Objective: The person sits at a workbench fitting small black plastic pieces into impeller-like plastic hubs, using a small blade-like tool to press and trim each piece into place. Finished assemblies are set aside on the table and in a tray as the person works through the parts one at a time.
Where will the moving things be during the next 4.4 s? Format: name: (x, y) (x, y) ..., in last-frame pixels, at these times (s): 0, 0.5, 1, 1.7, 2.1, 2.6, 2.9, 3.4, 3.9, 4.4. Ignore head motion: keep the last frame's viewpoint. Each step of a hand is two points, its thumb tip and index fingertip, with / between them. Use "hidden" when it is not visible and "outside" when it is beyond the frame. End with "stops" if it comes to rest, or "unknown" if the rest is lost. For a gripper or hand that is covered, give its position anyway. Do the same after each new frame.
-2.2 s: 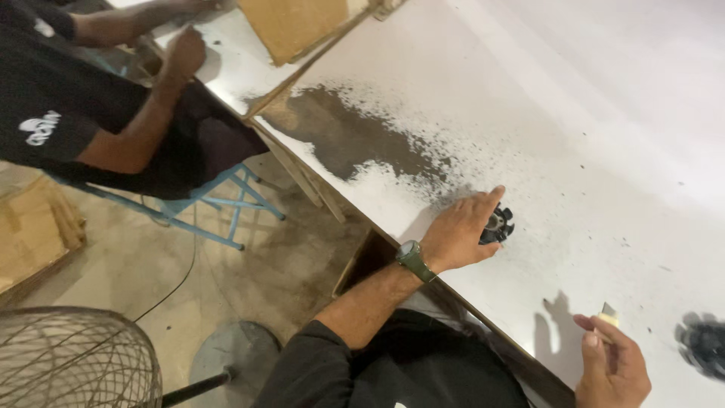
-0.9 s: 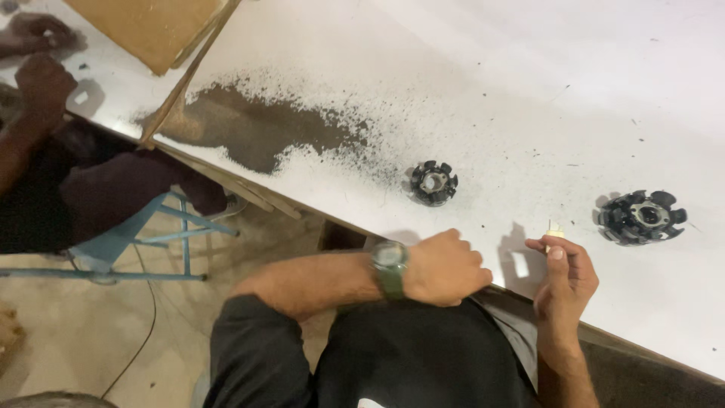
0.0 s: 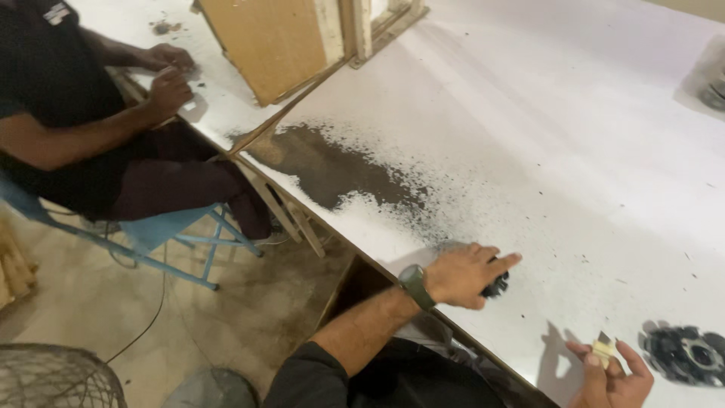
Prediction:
black impeller-like hub: (492, 280) (523, 328) (526, 330) (527, 325) (525, 324) (524, 327) (526, 325) (526, 326) stops
small blade with cream taped handle: (603, 348) (597, 350) (593, 350) (544, 356) (535, 350) (535, 352) (537, 351) (536, 346) (535, 344) (538, 351)
left hand: (479, 303)/(518, 255) (537, 361)/(532, 290) (526, 361)/(534, 291) (517, 337)/(525, 317) (513, 332)/(520, 321) (511, 333)/(518, 324) (512, 331)/(520, 322) (514, 327)/(520, 321) (520, 339)/(521, 329) (516, 337)/(517, 325)
right hand: (593, 345)/(611, 342) (581, 329)/(577, 334) (594, 335)/(605, 337) (537, 361)/(557, 356) (527, 355)/(542, 347) (526, 356)/(542, 348) (528, 355)/(543, 346) (525, 352)/(539, 342) (530, 346)/(539, 341) (533, 352)/(543, 345)

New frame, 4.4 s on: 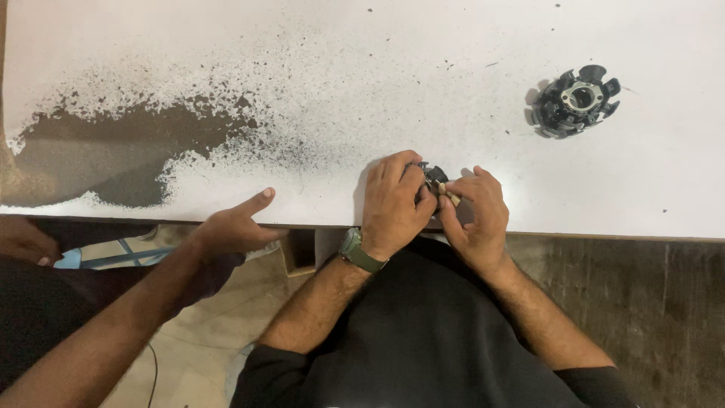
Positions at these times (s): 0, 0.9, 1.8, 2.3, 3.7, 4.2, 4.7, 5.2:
black impeller-like hub: (425, 187) (424, 187) (421, 190) (432, 197) stops
left hand: (426, 190)/(421, 180) (424, 190)/(420, 181) (411, 181)/(413, 171) (423, 184)/(424, 170) (419, 194)/(417, 185) (427, 201)/(427, 193) (428, 198)/(429, 189) (420, 190)/(422, 178)

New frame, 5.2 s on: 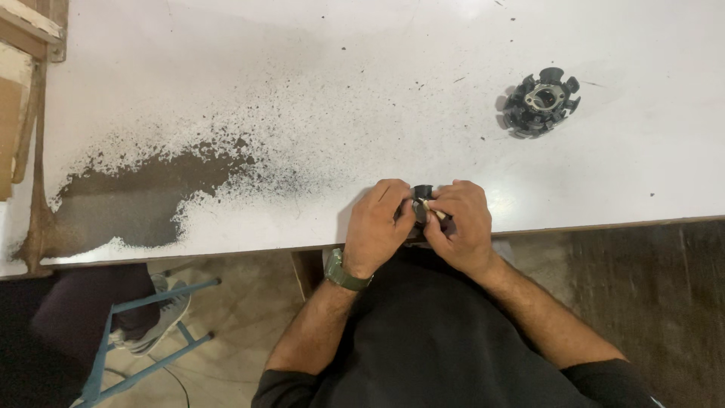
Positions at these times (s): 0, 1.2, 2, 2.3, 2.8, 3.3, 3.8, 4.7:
black impeller-like hub: (421, 211) (425, 212) (424, 211) (422, 210) (544, 90) (543, 104) (434, 203) outside
small blade with cream taped handle: (434, 210) (432, 210) (428, 144) stops
stack of black impeller-like hubs: (540, 103) (540, 103) (540, 103) (540, 103) (540, 103) (533, 123) (425, 214) outside
left hand: (408, 203)/(408, 191) (409, 209)/(409, 201) (381, 197)/(380, 192) (378, 199)/(376, 193) (376, 201)/(375, 196) (377, 197)/(374, 190) (373, 180)/(369, 174) (383, 190)/(384, 183)
right hand: (430, 211)/(434, 203) (429, 210)/(428, 204) (425, 202)/(439, 178) (410, 237)/(424, 212) (496, 135)/(536, 96) (488, 148)/(526, 113) (410, 239)/(410, 203) (598, 171)/(650, 162)

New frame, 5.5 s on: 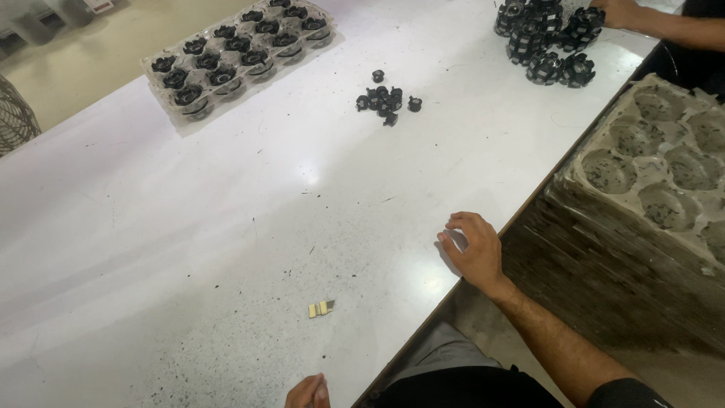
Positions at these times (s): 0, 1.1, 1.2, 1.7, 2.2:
left hand: (319, 364)/(315, 359) outside outside outside outside
right hand: (442, 236)/(450, 227) (386, 290)/(383, 273) (362, 307)/(354, 289) (332, 305)/(325, 292) (337, 302)/(319, 295)

